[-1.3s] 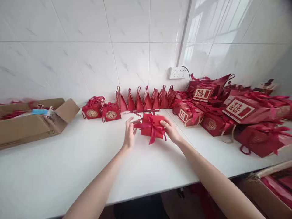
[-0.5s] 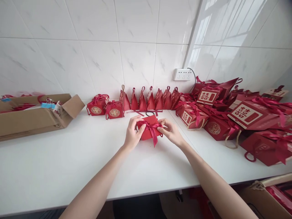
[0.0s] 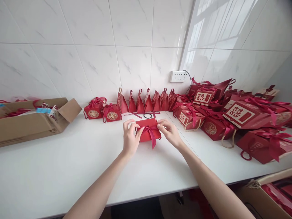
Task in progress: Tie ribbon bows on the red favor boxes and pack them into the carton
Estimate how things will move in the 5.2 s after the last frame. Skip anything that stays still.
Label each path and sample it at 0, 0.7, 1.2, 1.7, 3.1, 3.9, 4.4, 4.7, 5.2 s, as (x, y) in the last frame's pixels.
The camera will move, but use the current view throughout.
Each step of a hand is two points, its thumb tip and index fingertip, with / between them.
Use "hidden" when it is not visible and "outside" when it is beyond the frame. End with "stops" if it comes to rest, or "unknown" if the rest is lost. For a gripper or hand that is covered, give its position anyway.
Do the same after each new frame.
red favor box with ribbon bow: (148, 130) (149, 132) (149, 128) (151, 130) (152, 133) (154, 135) stops
left hand: (143, 128)/(140, 130) (142, 128)/(137, 133) (144, 129)/(140, 134) (145, 130)/(142, 134) (147, 129)/(143, 133) (148, 129)/(145, 131) (148, 130)/(145, 134) stops
right hand: (158, 125)/(159, 131) (159, 123)/(159, 130) (159, 123)/(160, 130) (142, 157)/(140, 157) (147, 145)/(147, 151) (165, 137)/(169, 138) (165, 128)/(167, 133) stops

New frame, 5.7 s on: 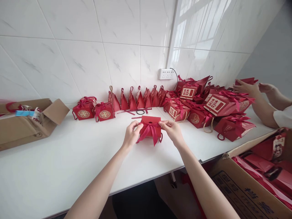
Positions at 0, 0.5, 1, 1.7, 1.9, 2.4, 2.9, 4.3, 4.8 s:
red favor box with ribbon bow: (150, 128) (151, 128) (153, 128) (193, 147) outside outside outside hidden hidden
right hand: (159, 121)/(161, 127) (159, 120)/(160, 126) (162, 119)/(162, 125) (197, 169)/(210, 136) outside unknown

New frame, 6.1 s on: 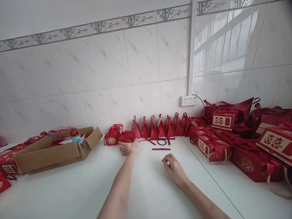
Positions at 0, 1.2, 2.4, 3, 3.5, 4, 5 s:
red favor box with gold round emblem: (127, 139) (168, 162) (173, 169) (170, 166) (171, 166) (169, 165) (167, 155)
left hand: (136, 139)/(120, 140) (153, 151)/(156, 148) (164, 159)/(158, 167) (159, 155)/(155, 163) (161, 156)/(156, 162) (160, 154)/(156, 162) (158, 154)/(154, 158)
right hand: (165, 160)/(163, 164) (176, 151)/(175, 146) (175, 150)/(178, 158) (176, 151)/(176, 157) (176, 151)/(175, 155) (174, 154)/(178, 160) (171, 170)/(172, 141)

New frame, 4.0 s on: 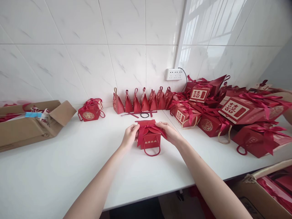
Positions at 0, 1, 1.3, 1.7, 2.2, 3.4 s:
red favor box with gold round emblem: (149, 134) (147, 126) (147, 125) (148, 124) stops
left hand: (141, 125)/(137, 132) (139, 124)/(135, 128) (147, 135)/(144, 137) (147, 136)/(145, 140) (146, 135)/(142, 135) (142, 131)/(138, 124)
right hand: (155, 124)/(157, 128) (151, 137)/(154, 112) (150, 135)/(154, 112) (150, 134)/(155, 112) (149, 134)/(155, 111) (149, 132)/(157, 111)

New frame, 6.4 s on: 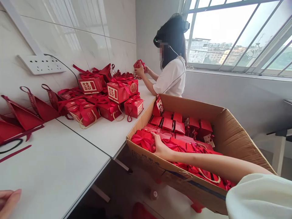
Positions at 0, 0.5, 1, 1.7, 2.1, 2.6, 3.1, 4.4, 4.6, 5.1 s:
red favor box with double-happiness label: (122, 89) (122, 89) (121, 93) (28, 119) outside outside outside outside outside outside
right hand: (146, 155)/(149, 131) (145, 117)/(143, 112) (123, 104)/(131, 93) (44, 127)/(30, 100) outside outside outside outside outside outside

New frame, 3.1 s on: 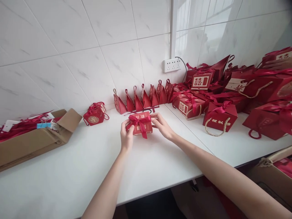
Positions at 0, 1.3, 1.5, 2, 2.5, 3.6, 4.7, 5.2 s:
left hand: (133, 126)/(131, 121) (145, 130)/(138, 128) (139, 126)/(137, 129) (140, 126)/(131, 119) (136, 125)/(134, 128) (136, 124)/(134, 128) unknown
right hand: (150, 120)/(150, 119) (151, 119)/(156, 121) (151, 118)/(156, 121) (149, 121)/(153, 123) (151, 119)/(155, 121) (152, 116)/(156, 120) unknown

